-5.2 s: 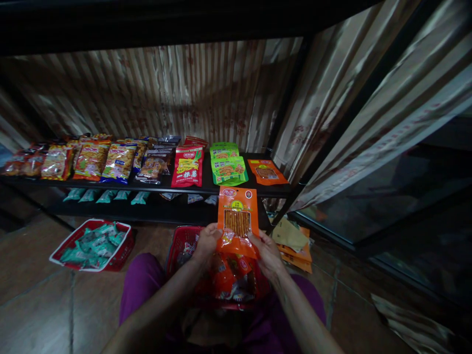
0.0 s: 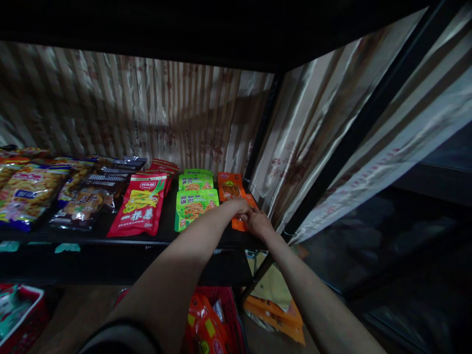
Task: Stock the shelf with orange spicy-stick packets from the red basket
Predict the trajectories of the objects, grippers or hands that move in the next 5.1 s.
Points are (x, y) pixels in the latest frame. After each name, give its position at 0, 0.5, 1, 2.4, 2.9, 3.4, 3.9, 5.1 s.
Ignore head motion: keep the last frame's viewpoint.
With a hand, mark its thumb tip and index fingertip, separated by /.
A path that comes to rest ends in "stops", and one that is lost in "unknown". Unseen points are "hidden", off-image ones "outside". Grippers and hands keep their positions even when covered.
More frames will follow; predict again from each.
orange spicy-stick packet: (243, 214) (244, 220) (243, 227) (265, 251) (220, 276) (185, 290) (184, 298) (170, 335)
right hand: (243, 215)/(244, 211) (256, 226)/(249, 219) (256, 232)/(247, 226) (284, 257)/(278, 239) (256, 277)/(255, 248) (215, 264)/(216, 258) (215, 266)/(218, 259) (206, 287)/(208, 276)

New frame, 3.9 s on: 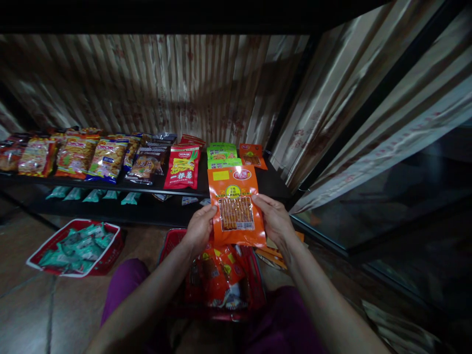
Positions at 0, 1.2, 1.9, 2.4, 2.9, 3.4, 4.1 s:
orange spicy-stick packet: (236, 206) (231, 218) (225, 202) (224, 204) (225, 204) (232, 206) (252, 217)
left hand: (220, 206)/(223, 205) (208, 194)/(206, 195) (208, 198)/(210, 196) (206, 199)/(207, 197) (209, 199)/(210, 196) (225, 204)/(226, 201) (240, 218)/(244, 211)
right hand: (251, 197)/(251, 196) (246, 207)/(244, 205) (245, 217)/(241, 212) (248, 217)/(244, 211) (249, 215)/(250, 202) (251, 222)/(242, 200) (258, 225)/(255, 218)

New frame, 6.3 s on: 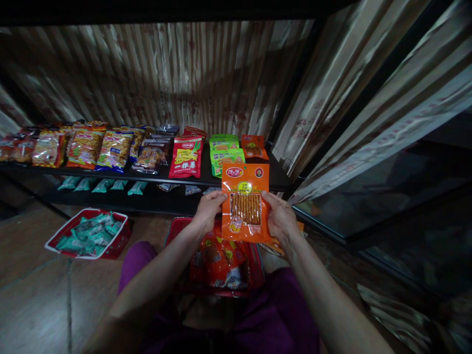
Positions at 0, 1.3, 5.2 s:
orange spicy-stick packet: (246, 203) (240, 183) (257, 153)
left hand: (229, 196)/(228, 197) (228, 208)/(228, 193) (269, 162)/(265, 160)
right hand: (260, 194)/(262, 193) (254, 207)/(255, 197) (264, 156)/(263, 153)

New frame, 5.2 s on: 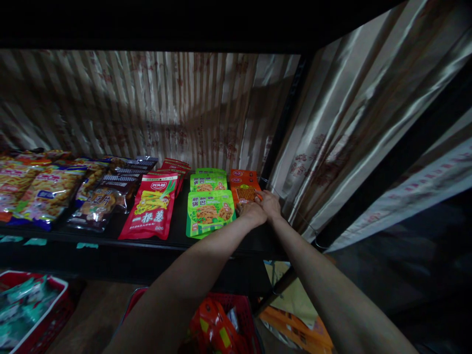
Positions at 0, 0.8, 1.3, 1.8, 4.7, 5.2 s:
left hand: (263, 211)/(258, 206) (261, 214)/(257, 210) (264, 215)/(258, 211) (263, 216)/(256, 209) (192, 216)/(186, 203) (194, 199)/(192, 197)
right hand: (257, 199)/(254, 194) (257, 206)/(258, 204) (259, 207)/(259, 201) (260, 207)/(253, 205) unknown

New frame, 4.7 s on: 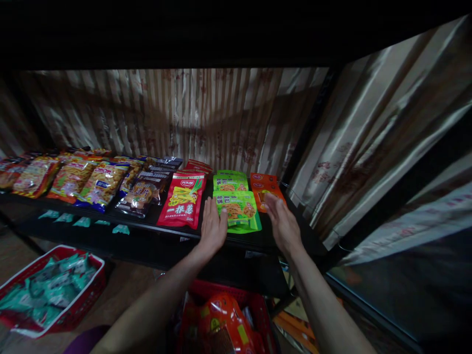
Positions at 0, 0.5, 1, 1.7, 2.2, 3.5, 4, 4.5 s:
left hand: (222, 211)/(215, 200) (220, 197)/(217, 195) (219, 197)/(220, 197) (220, 195)/(217, 191) (220, 196)/(218, 191) (210, 305)/(221, 297) unknown

